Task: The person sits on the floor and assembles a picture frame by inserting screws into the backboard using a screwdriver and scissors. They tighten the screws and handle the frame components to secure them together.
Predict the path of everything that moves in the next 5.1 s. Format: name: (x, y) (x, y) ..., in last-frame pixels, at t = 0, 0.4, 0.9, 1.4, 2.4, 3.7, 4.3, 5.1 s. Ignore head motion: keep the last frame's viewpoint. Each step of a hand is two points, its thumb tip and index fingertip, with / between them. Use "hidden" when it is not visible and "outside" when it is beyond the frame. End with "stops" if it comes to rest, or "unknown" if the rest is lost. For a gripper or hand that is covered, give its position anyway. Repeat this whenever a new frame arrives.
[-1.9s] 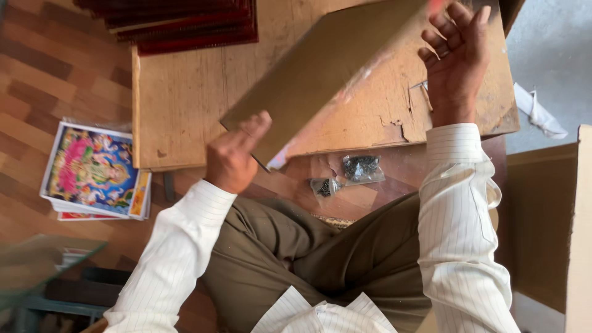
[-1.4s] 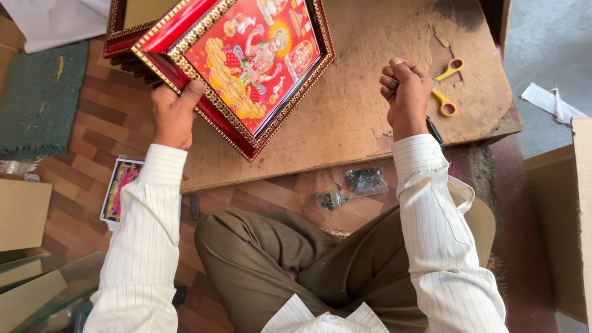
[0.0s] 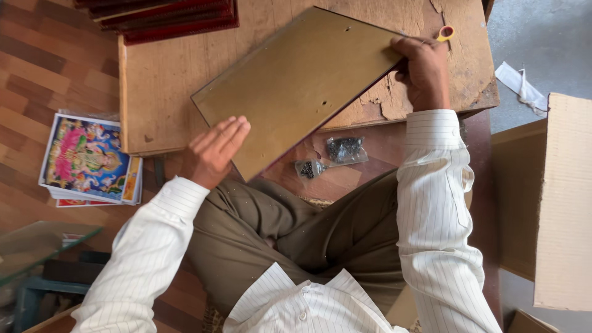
red and gold picture frame with brown backboard: (301, 91) (292, 93) (287, 93) stops
yellow-handled scissors: (438, 39) (438, 39) (438, 39) (438, 39) (437, 41) (345, 143) (337, 138) (344, 123)
left hand: (227, 139)/(246, 122) (270, 161)/(277, 143) (295, 170)/(287, 142) (338, 123)/(328, 115) (327, 118)/(325, 113) (337, 122)/(332, 117) stops
right hand: (398, 35)/(396, 41) (372, 57)/(387, 43) (381, 68)/(385, 57) (428, 82)/(434, 77) (436, 40)/(437, 38) (351, 135)/(353, 127) (355, 130)/(350, 123) (359, 123)/(355, 117)

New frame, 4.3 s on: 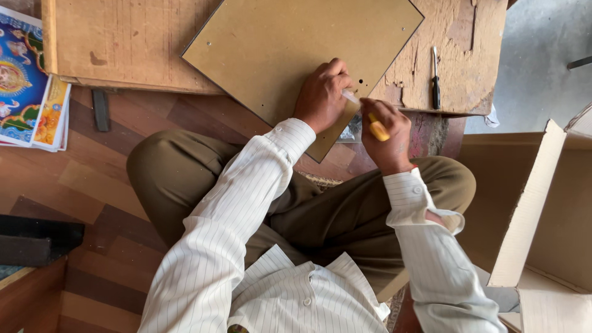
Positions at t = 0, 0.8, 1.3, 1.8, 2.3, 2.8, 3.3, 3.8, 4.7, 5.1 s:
yellow-handled scissors: (371, 118) (380, 103) (380, 100) (380, 92) (377, 98) (375, 96) (374, 92) (389, 99) (396, 104) (392, 107)
right hand: (370, 108)/(368, 101) (375, 102)/(372, 95) (373, 97)/(371, 94) (371, 93)/(368, 89) (373, 95)/(370, 91) (370, 93)/(369, 91) (367, 92)/(366, 87) (370, 96)/(371, 93) (383, 92)/(380, 91) (379, 99)/(376, 95)

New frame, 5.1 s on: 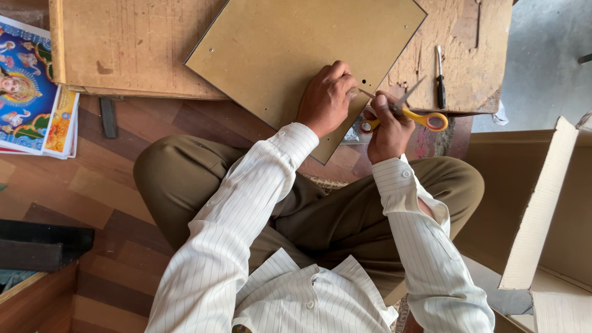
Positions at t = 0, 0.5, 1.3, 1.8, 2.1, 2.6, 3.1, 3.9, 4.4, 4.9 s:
yellow-handled scissors: (397, 108) (390, 116) (386, 118) (382, 125) (405, 113) (389, 110) (390, 101) (395, 91) (399, 91) (400, 92)
right hand: (383, 99)/(381, 95) (383, 100)/(379, 104) (376, 104)/(371, 110) (375, 109)/(373, 112) (391, 104)/(389, 103) (375, 100)/(373, 99) (374, 96)/(375, 94) stops

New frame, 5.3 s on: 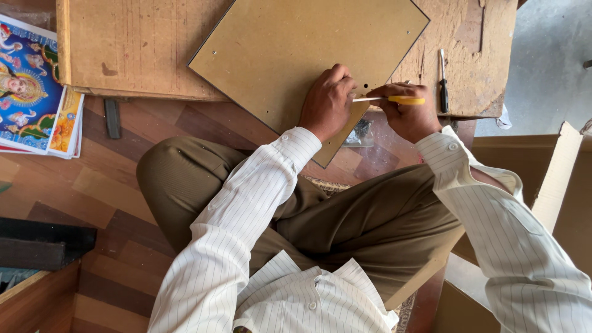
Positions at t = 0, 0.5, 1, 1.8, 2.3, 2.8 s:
yellow-handled scissors: (389, 98) (390, 91) (399, 81) (383, 112) (389, 90) (387, 88)
left hand: (350, 95)/(352, 90) (351, 95)/(351, 90) (351, 94)/(353, 90) (350, 95)/(351, 92) (349, 94)/(351, 90) (342, 83)/(341, 89)
right hand: (374, 98)/(375, 93) (375, 94)/(374, 91) (376, 85)/(375, 83) (376, 105)/(370, 99) (375, 93)/(374, 86) (374, 92)/(373, 88)

